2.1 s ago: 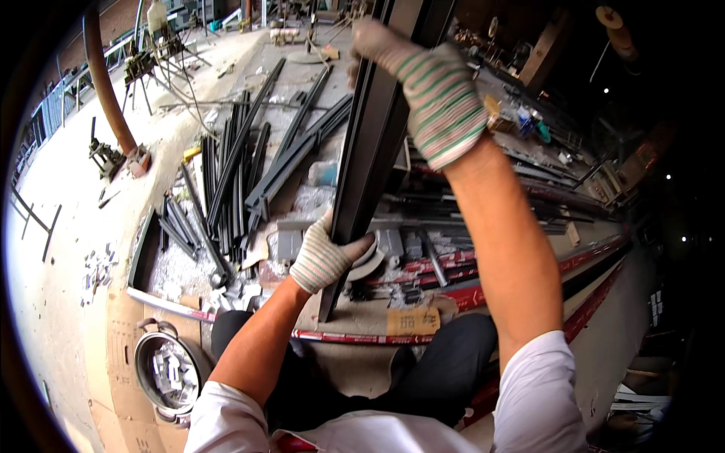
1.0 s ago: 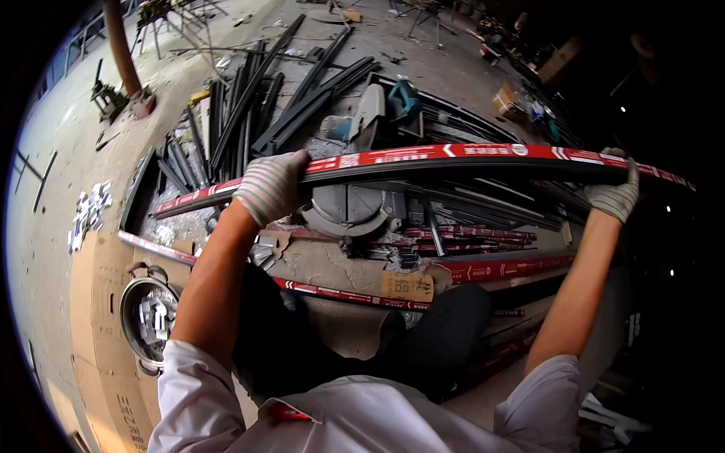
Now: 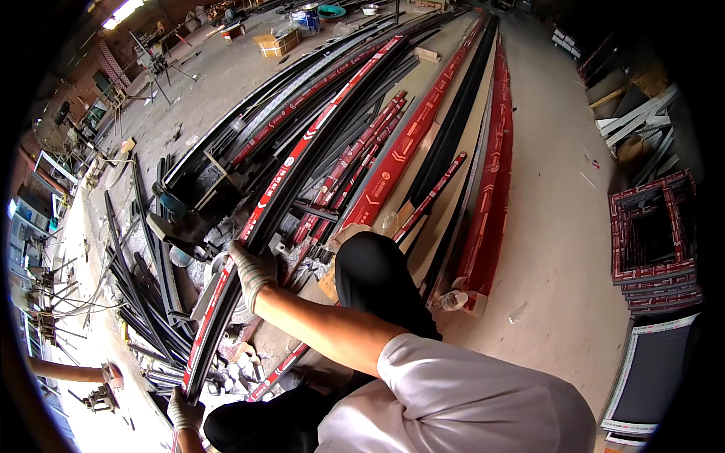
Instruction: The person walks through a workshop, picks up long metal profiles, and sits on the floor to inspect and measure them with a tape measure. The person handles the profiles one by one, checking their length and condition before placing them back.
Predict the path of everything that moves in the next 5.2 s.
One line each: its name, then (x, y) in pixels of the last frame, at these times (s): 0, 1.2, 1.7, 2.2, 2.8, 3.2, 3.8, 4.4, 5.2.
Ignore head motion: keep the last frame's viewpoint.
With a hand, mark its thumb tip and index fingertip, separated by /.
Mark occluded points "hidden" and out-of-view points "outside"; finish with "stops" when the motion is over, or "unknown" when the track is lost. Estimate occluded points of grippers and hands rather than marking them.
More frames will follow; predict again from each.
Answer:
bunch of black metal profiles with red film: (270, 210) (345, 195) (354, 212) (348, 211) (338, 223) (345, 210) stops
narrow metal profile with red film: (308, 343) (308, 343) (308, 343) (308, 343) (308, 343) (354, 301) (374, 276) (363, 242) (356, 229)
left hand: (198, 402)/(187, 392) (302, 284)/(288, 275) (270, 347)/(263, 343) (303, 293)/(292, 283) (302, 293)/(289, 284) (296, 332)/(280, 317) (303, 364)/(297, 363) (332, 302)/(329, 293) (338, 284)/(328, 283)
right hand: (232, 243)/(240, 239) (329, 192)/(327, 197) (357, 183)/(357, 189) (351, 189)/(346, 200) (389, 286)/(393, 290) (378, 282)/(382, 287) (370, 260)/(370, 264) (360, 230)/(357, 237) (347, 224)/(348, 228)

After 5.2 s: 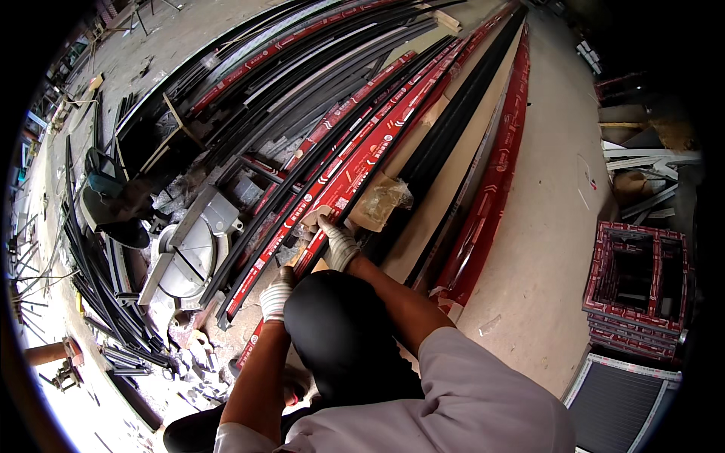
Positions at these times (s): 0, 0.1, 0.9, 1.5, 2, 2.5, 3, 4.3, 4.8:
narrow metal profile with red film: (331, 223) (338, 217) (333, 236) (328, 235) (376, 171) (383, 184) stops
left hand: (301, 283)/(290, 280) (306, 281)/(295, 278) (307, 322)/(304, 311) (312, 315)/(313, 316) (325, 281)/(315, 279) (263, 333)/(264, 337) (236, 316)/(235, 316) (200, 322)/(197, 318) (223, 377)/(217, 364)
right hand: (321, 213)/(321, 217) (326, 210)/(327, 216) (351, 195)/(350, 210) (362, 185)/(359, 198) (360, 202)/(360, 211) (372, 233)/(373, 240) (406, 283)/(410, 287) (344, 258)/(346, 246) (313, 279)/(301, 270)

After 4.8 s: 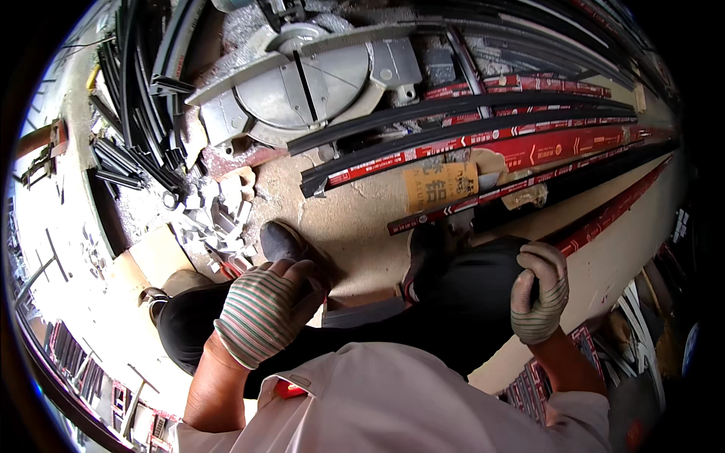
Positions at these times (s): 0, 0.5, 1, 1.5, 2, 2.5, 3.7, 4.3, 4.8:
left hand: (316, 297)/(312, 271) (347, 318)/(345, 298) (347, 438)/(348, 422) (109, 345)/(119, 356) outside unknown
right hand: (527, 271)/(526, 255) (525, 310)/(526, 300) (424, 425)/(431, 412) outside outside outside (576, 395)/(575, 396) (627, 353)/(626, 353) (646, 314)/(645, 316)

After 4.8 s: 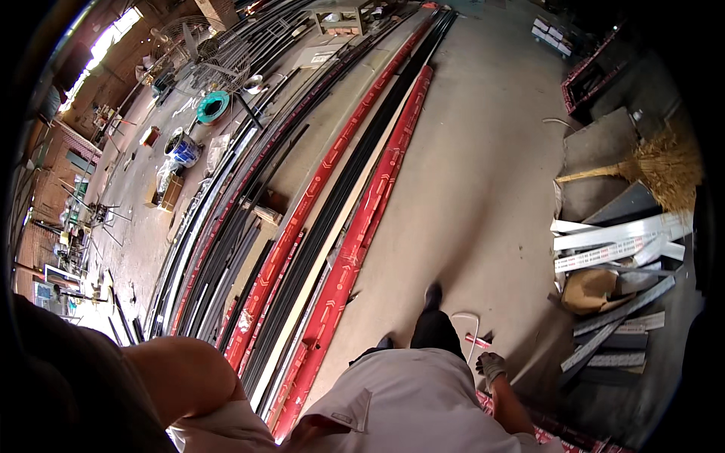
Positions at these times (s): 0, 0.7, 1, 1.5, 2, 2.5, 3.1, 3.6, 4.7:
left hand: outside (337, 28)/(338, 25) (362, 150)/(361, 159) (347, 151)/(352, 154) (411, 182)/(415, 184) (379, 196)/(383, 197) (391, 162)/(397, 163) (296, 110)/(300, 112) (337, 113)/(341, 115)
right hand: (481, 352)/(477, 358) (472, 135)/(472, 139) (473, 145)/(476, 152) (440, 99)/(446, 104) (403, 82)/(407, 87) (381, 79)/(385, 81) (316, 71)/(320, 72) (234, 50)/(237, 53) (283, 82)/(287, 81)

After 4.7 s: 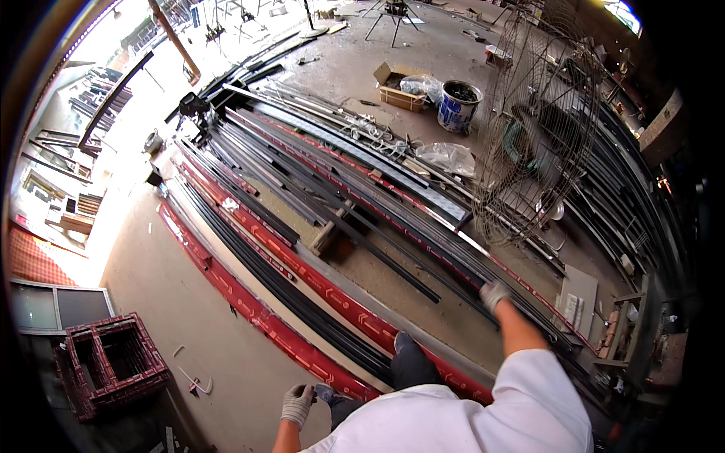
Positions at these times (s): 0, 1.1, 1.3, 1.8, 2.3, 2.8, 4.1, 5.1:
left hand: (310, 387)/(313, 389) (242, 452)/outside (216, 440)/(222, 442) (146, 378)/(151, 380) (111, 338)/(114, 340) (97, 283)/(99, 287) (94, 204)/(95, 207) (112, 155)/(112, 157)
right hand: (484, 287)/(490, 291) (238, 358)/(246, 358) (240, 345)/(250, 342) (131, 291)/(137, 291) (152, 281)/(156, 284) (125, 230)/(129, 231) (124, 179)/(126, 182) (121, 165)/(122, 168)

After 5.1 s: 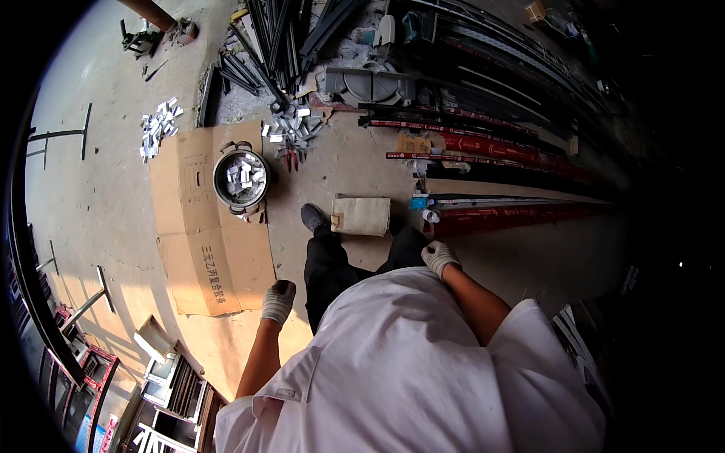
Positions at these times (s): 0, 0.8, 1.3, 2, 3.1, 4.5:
left hand: (294, 285)/(294, 287) (340, 252)/(326, 253) (338, 272)/(329, 273) (356, 130)/(352, 131) (364, 116)/(363, 109) (354, 118)/(353, 112)
right hand: (425, 248)/(429, 248) (436, 207)/(442, 203) (468, 220)/(463, 226) (389, 122)/(386, 132) (400, 121)/(406, 122) (436, 104)/(435, 103)

